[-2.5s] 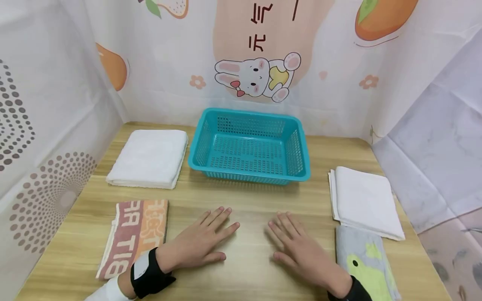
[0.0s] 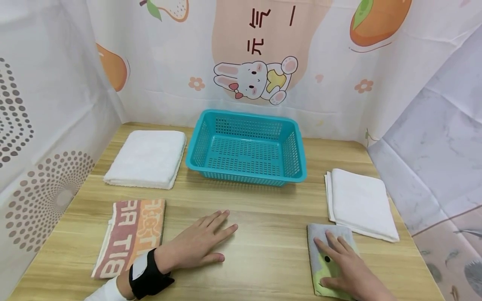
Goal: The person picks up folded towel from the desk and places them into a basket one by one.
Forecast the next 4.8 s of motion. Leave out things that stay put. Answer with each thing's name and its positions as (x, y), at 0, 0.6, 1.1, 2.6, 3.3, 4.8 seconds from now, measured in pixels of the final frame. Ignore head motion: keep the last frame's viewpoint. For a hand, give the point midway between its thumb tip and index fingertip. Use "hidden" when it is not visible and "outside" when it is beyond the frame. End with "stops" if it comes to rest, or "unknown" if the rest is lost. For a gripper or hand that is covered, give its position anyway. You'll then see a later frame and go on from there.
grey towel with green cartoon: (336, 260) (328, 257) (318, 254) (309, 251) (303, 250) (291, 249)
right hand: (322, 265) (316, 261) (307, 258) (297, 254) (291, 254) (278, 252)

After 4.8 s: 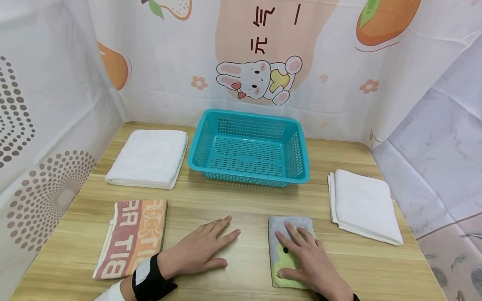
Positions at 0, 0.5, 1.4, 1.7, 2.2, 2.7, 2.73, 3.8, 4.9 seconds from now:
grey towel with green cartoon: (294, 252) (286, 249) (277, 248) (276, 247) (272, 246) (268, 244) (268, 244) (262, 241) (259, 241)
right hand: (280, 254) (272, 253) (263, 251) (262, 250) (258, 249) (254, 247) (254, 247) (247, 244) (274, 222)

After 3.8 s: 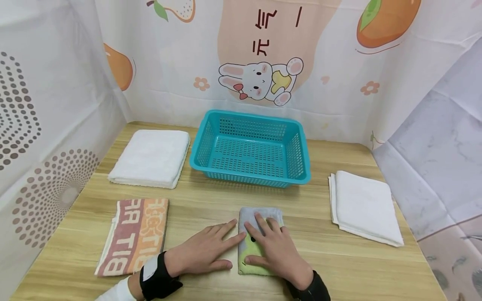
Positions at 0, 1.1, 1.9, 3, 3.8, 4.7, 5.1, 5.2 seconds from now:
grey towel with green cartoon: (263, 241) (259, 240) (256, 241) (252, 234) (249, 234) (254, 219) (255, 192) (255, 186)
left hand: (242, 252) (241, 251) (247, 236) (244, 229) (243, 230) (247, 215) (247, 189) (246, 183)
right hand: (248, 243) (275, 222) (275, 222) (273, 217) (259, 236) (267, 221) (270, 200) (270, 193)

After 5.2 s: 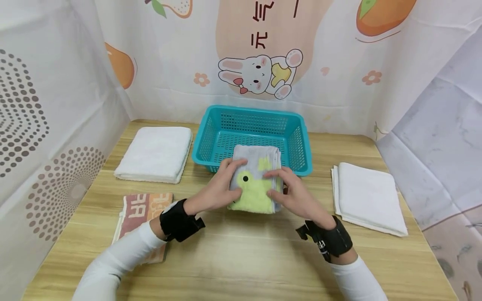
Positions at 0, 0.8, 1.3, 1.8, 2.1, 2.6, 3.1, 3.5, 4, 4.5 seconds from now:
grey towel with green cartoon: (255, 179) (258, 151) (257, 142) (257, 144) (256, 145) (254, 148) stops
left hand: (247, 176) (251, 150) (251, 143) (253, 145) (256, 147) (253, 151) (256, 150) (259, 148) (260, 154) (255, 166)
right hand: (270, 186) (273, 153) (270, 148) (268, 150) (267, 151) (263, 152) (262, 150) (264, 146) (261, 149) (256, 167)

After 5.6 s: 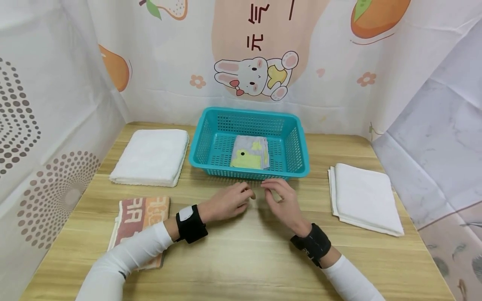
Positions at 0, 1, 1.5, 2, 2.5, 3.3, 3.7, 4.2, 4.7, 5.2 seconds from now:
folded white towel: (364, 199) (364, 199) (364, 199) (364, 199) (364, 199) (364, 199) (361, 202) (355, 207) (350, 211) (345, 215)
left hand: (255, 203) (254, 215) stops
right hand: (268, 188) (315, 175) (351, 165) (350, 174) (373, 179) (366, 181) (363, 184) (359, 189) (355, 192) (349, 196)

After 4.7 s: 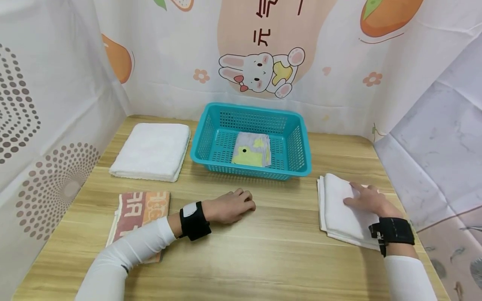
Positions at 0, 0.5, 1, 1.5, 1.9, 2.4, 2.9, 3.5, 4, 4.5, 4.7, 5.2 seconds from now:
folded white towel: (352, 212) (347, 215) (342, 218) (336, 222) (330, 224) (322, 226) (316, 227) (305, 227) (298, 227) (292, 226) stops
right hand: (356, 192) (350, 196) (346, 199) (339, 203) (333, 205) (325, 206) (318, 207) (308, 207) (302, 207) (295, 206) stops

